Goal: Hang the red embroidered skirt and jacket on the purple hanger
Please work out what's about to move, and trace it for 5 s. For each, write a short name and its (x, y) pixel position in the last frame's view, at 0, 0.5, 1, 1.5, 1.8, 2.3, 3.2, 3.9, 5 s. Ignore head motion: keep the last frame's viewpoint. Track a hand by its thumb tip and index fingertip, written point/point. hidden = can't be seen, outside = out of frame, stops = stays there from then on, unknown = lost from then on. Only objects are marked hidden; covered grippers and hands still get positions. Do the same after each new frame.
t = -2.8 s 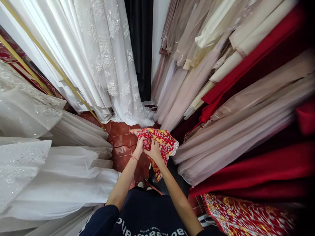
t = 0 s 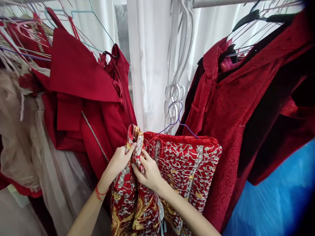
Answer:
red and gold embroidered jacket: (135, 193) (123, 186) (127, 169) (124, 162) (128, 160) (125, 169) (128, 158) hidden (132, 168)
red embroidered skirt: (181, 177) (181, 177) (181, 177) (175, 181) (174, 179) (174, 181) (177, 183) (175, 183) (168, 187)
left hand: (136, 144)/(134, 154) (126, 137)/(124, 143) (137, 124)/(135, 124) (132, 123)/(131, 125) (147, 125)/(146, 124) (163, 134)/(157, 134) (135, 116)/(133, 116) unknown
right hand: (134, 165)/(132, 159) (132, 158)/(132, 147) (185, 119)/(184, 118) (182, 125)/(179, 126) (182, 124)/(179, 126) (182, 123)/(179, 127) (182, 124)/(179, 125) (183, 124)/(179, 125) (175, 126)/(176, 129)

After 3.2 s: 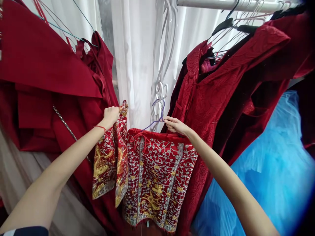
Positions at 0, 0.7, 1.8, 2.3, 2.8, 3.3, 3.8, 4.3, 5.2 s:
red and gold embroidered jacket: (111, 156) hidden (115, 166) (147, 127) (153, 128) (154, 127) stops
red embroidered skirt: (157, 177) (151, 179) (148, 183) (151, 188) stops

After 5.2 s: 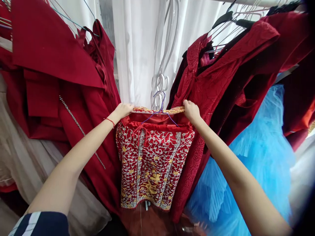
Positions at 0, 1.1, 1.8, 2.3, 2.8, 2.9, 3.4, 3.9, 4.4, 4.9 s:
red and gold embroidered jacket: (157, 117) (161, 124) (162, 128) (163, 129) (162, 130) (162, 130) (163, 132) (164, 135) (153, 148) (155, 149)
left hand: (133, 111)/(132, 107) (121, 128)/(120, 127) (120, 139)/(116, 139) (118, 137)/(121, 140) (132, 144)/(131, 146) (129, 144)/(129, 144) (119, 142)/(117, 140) (110, 147)/(117, 144) (134, 147)/(133, 146) (135, 146)/(134, 143)
right hand: (184, 107)/(184, 105) (206, 131)/(208, 135) (210, 151)/(209, 149) (209, 150)/(209, 148) (202, 158)/(205, 152) (205, 160)/(207, 153) (216, 161)/(211, 160) (221, 165)/(214, 162) (177, 159)/(173, 152) (172, 159)/(170, 149)

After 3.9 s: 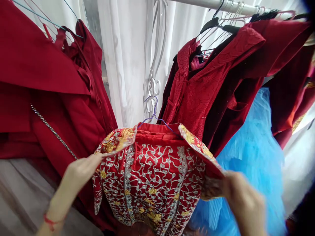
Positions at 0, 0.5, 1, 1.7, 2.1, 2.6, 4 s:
red and gold embroidered jacket: (157, 143) (146, 156) (148, 157) (148, 156) (147, 155) (156, 160) (163, 152)
left hand: (96, 161)/(105, 156) (126, 157)/(125, 156) (127, 155)/(126, 151) (173, 134)/(170, 125) (181, 133)/(172, 126) (176, 127)/(173, 119) (168, 154)/(179, 152)
right hand: (218, 175)/(211, 170) (172, 167)/(168, 160) (167, 166)/(164, 156) (173, 168)/(170, 159) (204, 157)/(199, 150) (177, 162)/(171, 152) (235, 157)/(232, 150)

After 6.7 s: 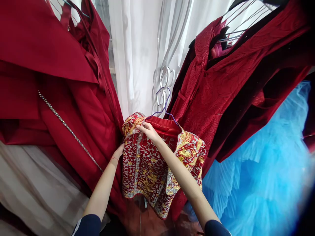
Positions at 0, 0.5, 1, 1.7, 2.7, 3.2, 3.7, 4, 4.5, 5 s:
red and gold embroidered jacket: (165, 151) (162, 149) (160, 150) (163, 154) (165, 155) (166, 153) (160, 156) (159, 157) (162, 152) (164, 152)
left hand: (131, 141)/(131, 142) (113, 143)/(114, 141) (133, 176)/(133, 172) (123, 167)/(122, 169) (159, 181)/(159, 164) (126, 149)/(123, 146) (119, 172)/(120, 166) (117, 169)/(114, 158) (155, 124)/(143, 111) (156, 120)/(150, 120)
right hand: (136, 126)/(136, 128) (137, 120)/(138, 122) (142, 111)/(144, 117) (133, 132)/(137, 134) (163, 125)/(161, 123) (154, 137)/(154, 135) (164, 146)/(164, 150) (159, 146)/(159, 150) (166, 143)/(169, 146) (194, 133)/(192, 135)

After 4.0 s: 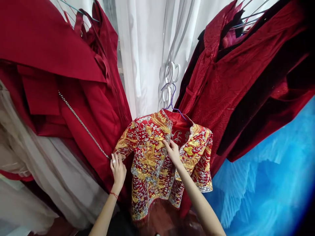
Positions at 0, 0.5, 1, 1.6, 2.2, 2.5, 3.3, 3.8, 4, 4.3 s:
red and gold embroidered jacket: (165, 152) (167, 147) (169, 147) (168, 148) (164, 146) (165, 147) (164, 146) (164, 145) stops
left hand: (124, 161)/(122, 151) (160, 120)/(149, 108) (161, 115)/(155, 116) (153, 117)/(152, 116) (147, 117)/(140, 123) (138, 125)/(137, 124) (140, 154)/(131, 146) (146, 166)/(147, 166) (145, 176)/(145, 176) (148, 182)/(148, 181)
right hand: (164, 141)/(164, 145) (171, 139)/(175, 142) (200, 129)/(199, 131) (168, 131)/(173, 132) (198, 127)/(199, 130) (204, 133)/(204, 133) (188, 165)/(189, 165) (175, 173)/(173, 175) (169, 177)/(168, 179) (166, 186)/(167, 188)

